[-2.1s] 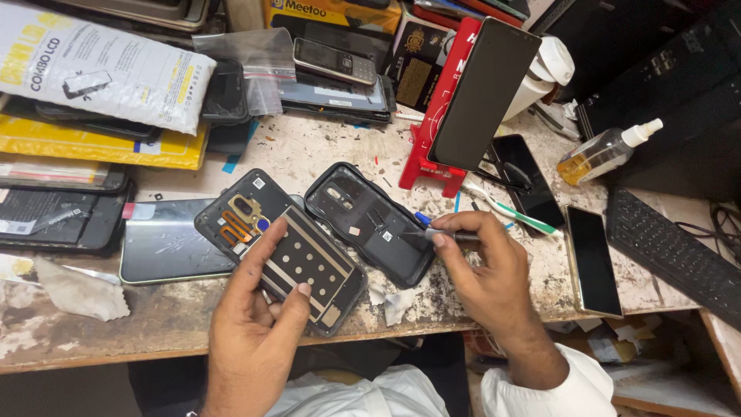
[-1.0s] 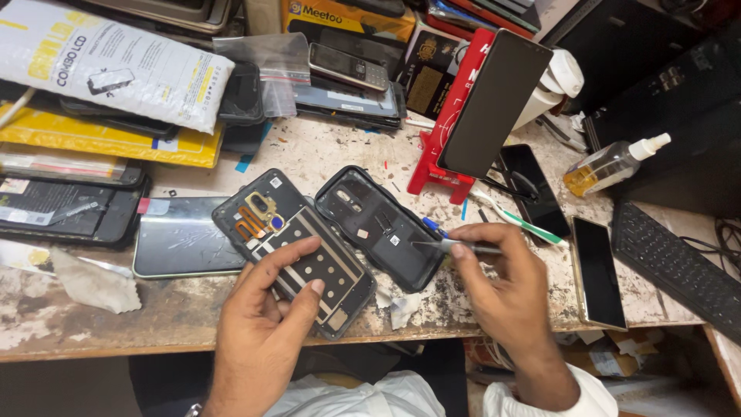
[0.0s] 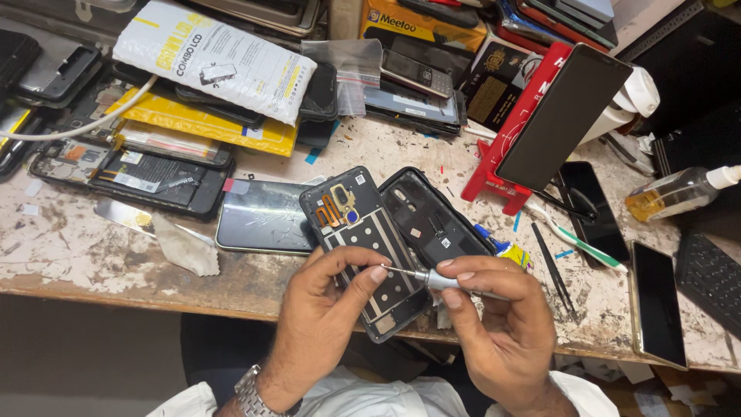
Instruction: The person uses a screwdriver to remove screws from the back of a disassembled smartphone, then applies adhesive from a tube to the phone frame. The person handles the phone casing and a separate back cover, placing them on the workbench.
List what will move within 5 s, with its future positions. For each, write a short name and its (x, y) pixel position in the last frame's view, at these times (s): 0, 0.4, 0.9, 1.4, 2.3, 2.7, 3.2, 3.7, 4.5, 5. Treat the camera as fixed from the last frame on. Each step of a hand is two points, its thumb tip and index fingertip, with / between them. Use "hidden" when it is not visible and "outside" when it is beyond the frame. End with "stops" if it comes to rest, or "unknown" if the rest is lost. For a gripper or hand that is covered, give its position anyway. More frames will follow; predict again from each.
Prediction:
opened black smartphone with exposed internals: (366, 253) (365, 253) (363, 252) (350, 236) (353, 237) (352, 237) (349, 236) (346, 238) (340, 237) (339, 238)
silver precision screwdriver: (440, 280) (440, 280) (439, 281) (456, 305) (423, 306) (423, 304) (424, 304) (422, 303) (414, 302) (457, 285)
left hand: (380, 274)/(383, 266) (381, 275)/(384, 267) (378, 274)/(383, 267) (368, 278)/(374, 228) (369, 277)/(376, 227) (368, 280)/(375, 228) (366, 282)/(372, 231) (362, 283)/(366, 230) (357, 280)/(360, 227) (355, 280)/(358, 226)
right hand: (450, 296)/(467, 278) (451, 297)/(468, 282) (448, 299)/(466, 286) (471, 321)/(486, 311) (443, 343)/(439, 323) (442, 341)/(433, 317) (430, 314)/(435, 286) (434, 329)/(429, 296) (415, 318)/(423, 296) (455, 293)/(462, 274)

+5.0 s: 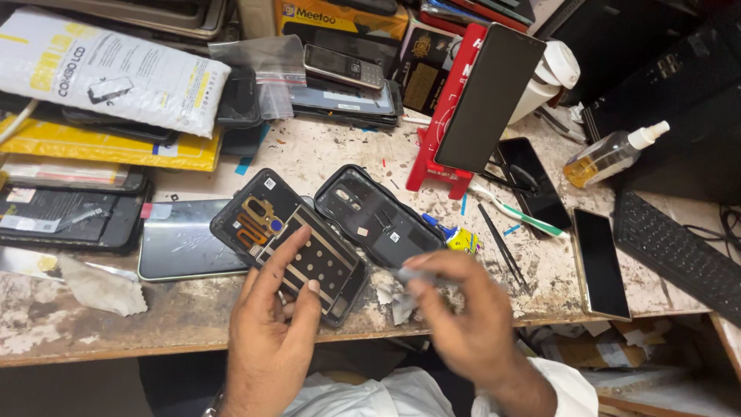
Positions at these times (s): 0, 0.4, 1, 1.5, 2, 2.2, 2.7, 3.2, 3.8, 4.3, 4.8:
opened black smartphone with exposed internals: (289, 247) (290, 247) (299, 250) (314, 253) (315, 256) (314, 256) (315, 256) (316, 258) (314, 259) (312, 258) (297, 246)
silver precision screwdriver: (415, 276) (450, 239) (443, 254) (386, 282) (383, 286) (383, 286) (385, 287) (388, 285) (386, 289) (384, 289) (418, 281)
left hand: (312, 287)/(308, 232) (311, 289)/(304, 234) (325, 281)/(330, 253) (339, 277)/(343, 266) (335, 277)/(341, 270) (333, 276)/(342, 269) (329, 276)/(340, 269) (332, 275)/(342, 268) (331, 278)/(333, 266) (329, 278)/(334, 267) (319, 278)/(318, 238)
right hand: (413, 284)/(418, 265) (447, 239)/(458, 227) (444, 264)/(461, 244) (393, 298)/(414, 296) (392, 303)/(409, 295) (392, 302)/(408, 296) (391, 301)/(411, 296) (394, 301)/(415, 295) (394, 304)/(415, 297) (391, 304)/(411, 296) (426, 299)/(452, 288)

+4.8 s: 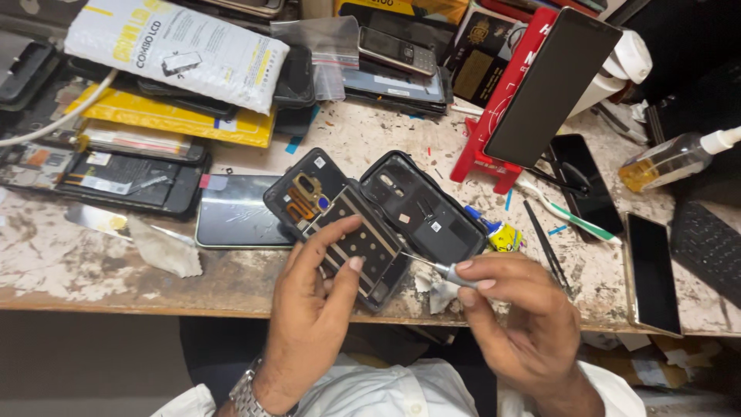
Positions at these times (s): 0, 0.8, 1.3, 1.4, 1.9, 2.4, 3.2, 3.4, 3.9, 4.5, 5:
opened black smartphone with exposed internals: (337, 228) (323, 232) (324, 232) (325, 231) (323, 233) (319, 235) (317, 237) (317, 237) (321, 236) (327, 231) (336, 235)
silver precision screwdriver: (456, 273) (424, 290) (422, 285) (419, 287) (422, 283) (420, 284) (496, 234) (481, 238) (481, 239) (449, 291) (427, 269)
left hand: (356, 261)/(358, 222) (342, 273)/(343, 224) (345, 272)/(344, 222) (344, 274)/(345, 223) (344, 275)/(343, 224) (341, 275)/(340, 224) (335, 277)/(330, 224) (335, 278)/(330, 223) (338, 275)/(335, 221) (346, 265)/(340, 212) (362, 264)/(362, 248)
right hand: (462, 292)/(492, 283) (435, 312)/(440, 299) (430, 307)/(434, 281) (429, 314)/(430, 294) (431, 284)/(435, 260) (424, 283)/(433, 260) (493, 241)/(514, 224) (475, 244)/(494, 226) (473, 244)/(493, 227) (449, 303)/(474, 282) (430, 284)/(456, 264)

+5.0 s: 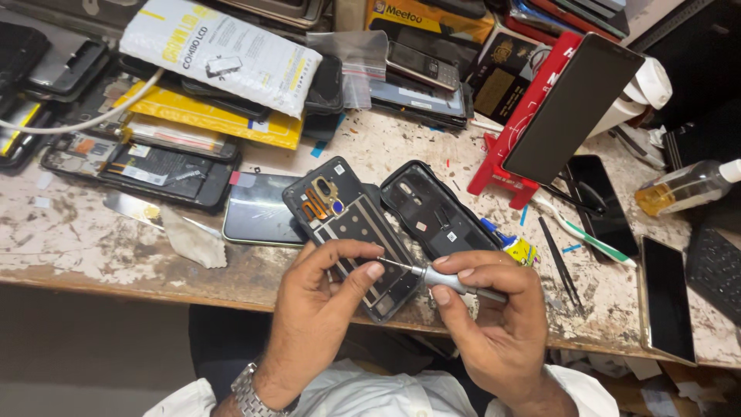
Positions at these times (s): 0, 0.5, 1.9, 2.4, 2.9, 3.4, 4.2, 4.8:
opened black smartphone with exposed internals: (352, 239) (352, 242) (355, 247) (366, 273) (340, 232) stops
silver precision screwdriver: (440, 278) (438, 279) (458, 275) (480, 255) (464, 300) (456, 302) (442, 320) (416, 318)
left hand: (376, 269)/(377, 253) (373, 269)/(377, 259) (372, 267)/(376, 236) (374, 285)/(385, 267) (359, 269)/(362, 227) (354, 269)/(357, 223) (352, 267)/(352, 222) (357, 266)/(361, 222)
right hand: (442, 293)/(470, 275) (437, 295)/(466, 279) (454, 293)/(482, 277) (484, 274)/(523, 258) (470, 314)/(494, 301) (457, 318)/(481, 307) (445, 335)/(469, 323) (418, 339)/(434, 326)

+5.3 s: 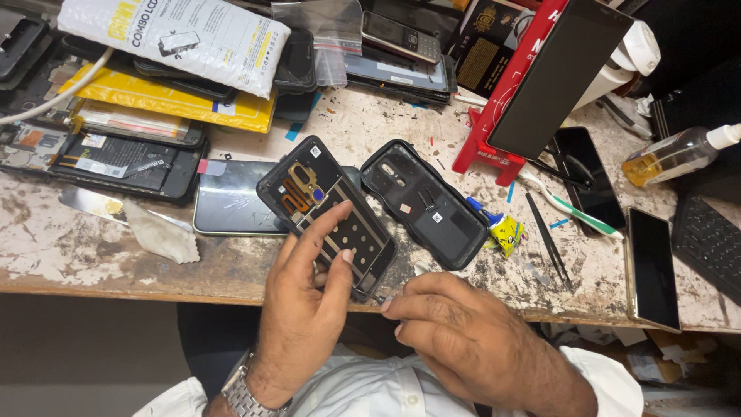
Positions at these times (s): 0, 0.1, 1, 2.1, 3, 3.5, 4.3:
silver precision screwdriver: (389, 305) (388, 305) (380, 298) (365, 299) (370, 294) (465, 187) (465, 180)
left hand: (345, 255)/(349, 206) (347, 254)/(349, 205) (347, 258)/(347, 207) (337, 259)/(338, 209) (337, 259)/(332, 209) (338, 259)/(338, 211) (340, 261)/(342, 214)
right hand: (412, 350)/(409, 332) (413, 349)/(407, 331) (405, 347)/(388, 315) (406, 348)/(378, 321) (388, 325)/(382, 296) (424, 224)/(443, 209) (425, 216)/(437, 205)

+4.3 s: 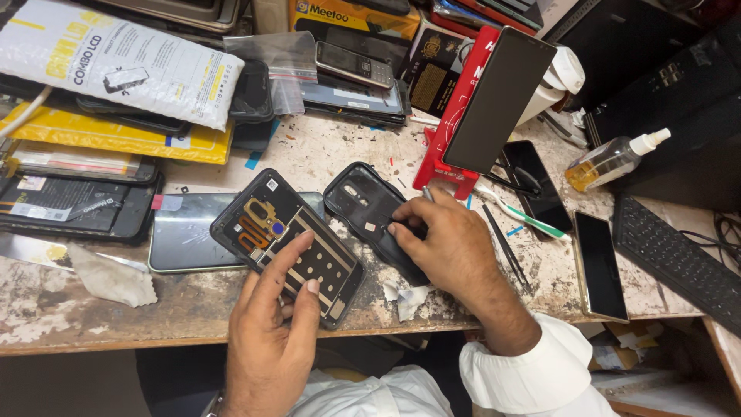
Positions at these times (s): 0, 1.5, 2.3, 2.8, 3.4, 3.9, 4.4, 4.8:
opened black smartphone with exposed internals: (287, 247) (291, 245) (288, 250) (292, 249) (307, 252) (307, 253) (309, 257) (322, 282)
silver precision screwdriver: (427, 195) (421, 181) (438, 238) (436, 246) (404, 258) (404, 261) (407, 274) (432, 242)
left hand: (310, 285)/(308, 238) (312, 283)/(311, 234) (308, 289)/(302, 236) (313, 281)/(313, 239) (333, 279)/(340, 262) (330, 279)/(336, 269) (328, 280)/(331, 259) (332, 292)/(339, 273)
right hand: (392, 232)/(402, 221) (403, 210)/(406, 206) (432, 245)/(447, 210) (432, 256)/(455, 226) (404, 267)/(422, 236) (402, 272)/(422, 241) (401, 287)/(427, 259) (430, 257)/(457, 232)

